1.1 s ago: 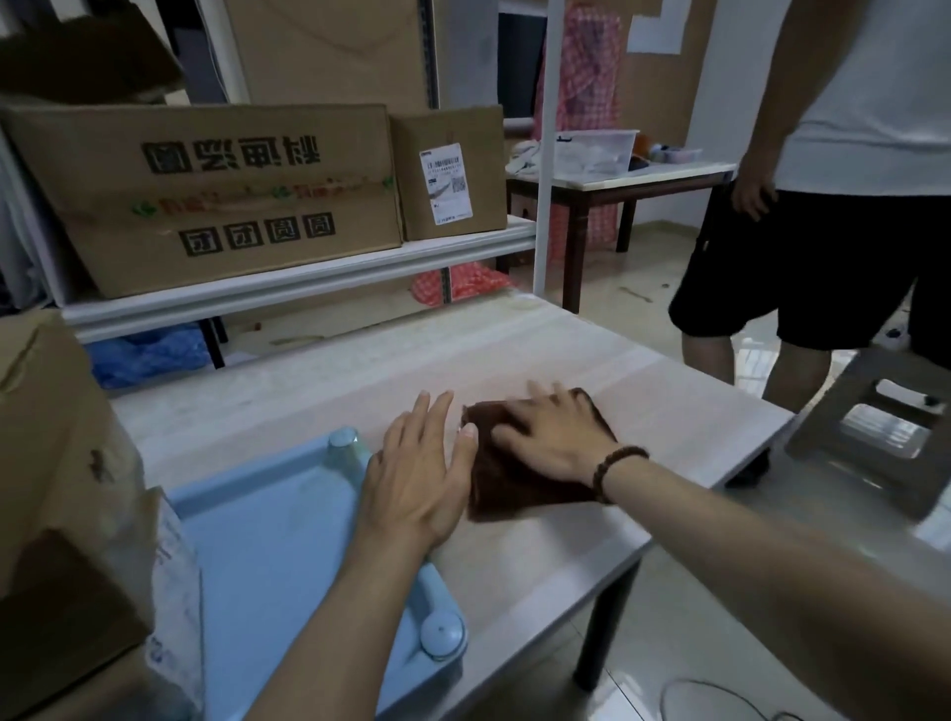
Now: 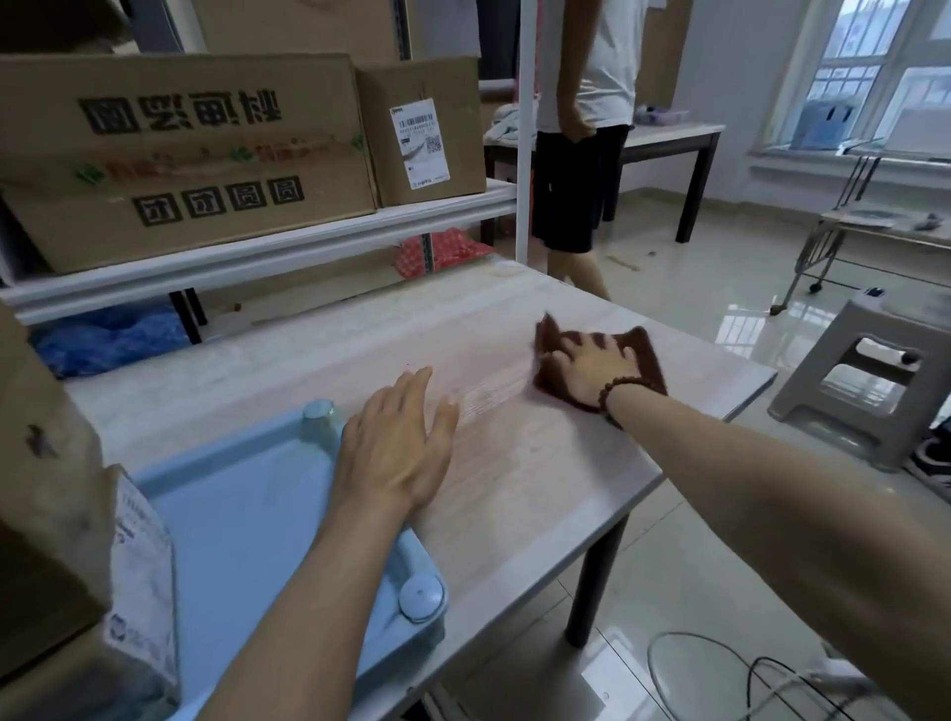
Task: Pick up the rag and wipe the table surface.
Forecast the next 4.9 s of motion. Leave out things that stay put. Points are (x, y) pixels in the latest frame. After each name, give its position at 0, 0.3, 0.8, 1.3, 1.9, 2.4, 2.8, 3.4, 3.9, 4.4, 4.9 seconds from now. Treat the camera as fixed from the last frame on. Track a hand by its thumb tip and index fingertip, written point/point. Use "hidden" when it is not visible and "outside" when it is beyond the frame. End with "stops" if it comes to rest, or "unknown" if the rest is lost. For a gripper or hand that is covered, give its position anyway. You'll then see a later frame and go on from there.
brown rag: (597, 366) (586, 376) (666, 371) (562, 413) (578, 379) (561, 375) (530, 395) (543, 280) (519, 413) (484, 451) (538, 423)
right hand: (555, 351)/(560, 343) (555, 367)/(546, 352) (627, 355)/(624, 346) (540, 418)/(521, 391) (535, 369)/(536, 350) (523, 367)/(523, 350) (544, 324)/(545, 357) (525, 260)/(520, 251) (453, 411)/(466, 376) (417, 448)/(402, 413) (496, 408)/(502, 383)

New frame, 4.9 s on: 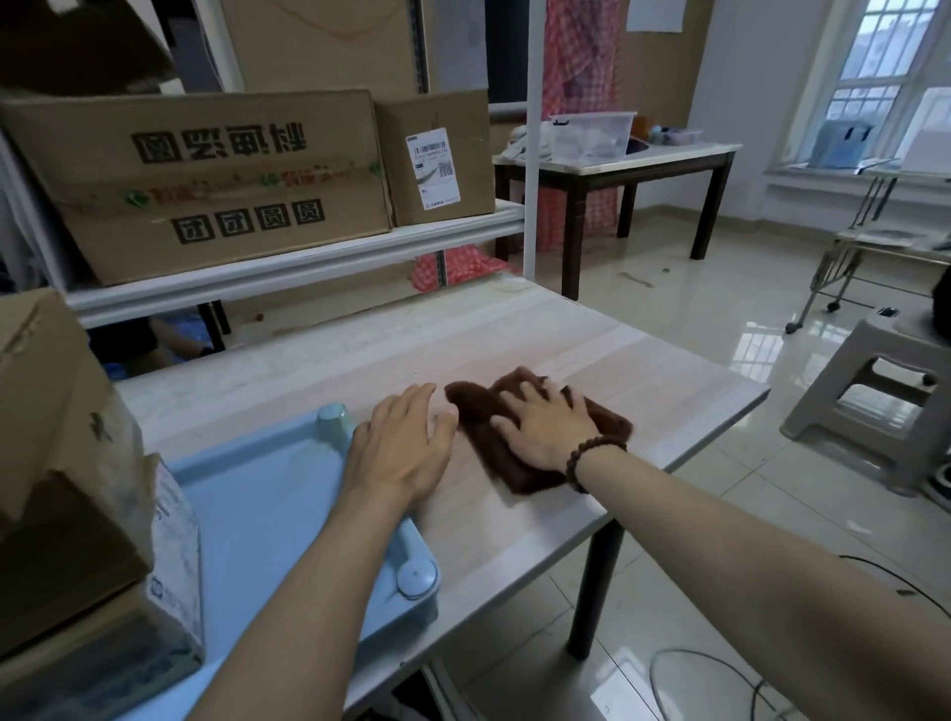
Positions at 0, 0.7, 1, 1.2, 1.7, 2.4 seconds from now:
brown rag: (535, 431) (544, 415) (545, 417) (550, 411) (544, 418) (398, 403)
left hand: (447, 406)/(430, 378) (445, 404)/(427, 376) (447, 403)/(428, 377) (447, 403)/(428, 379) (447, 405)/(430, 377) (378, 408)/(351, 392)
right hand: (495, 416)/(502, 393) (541, 377)/(546, 379) (562, 360)/(562, 347) (501, 396)/(499, 374) (519, 390)/(559, 400) (390, 366)/(398, 366)

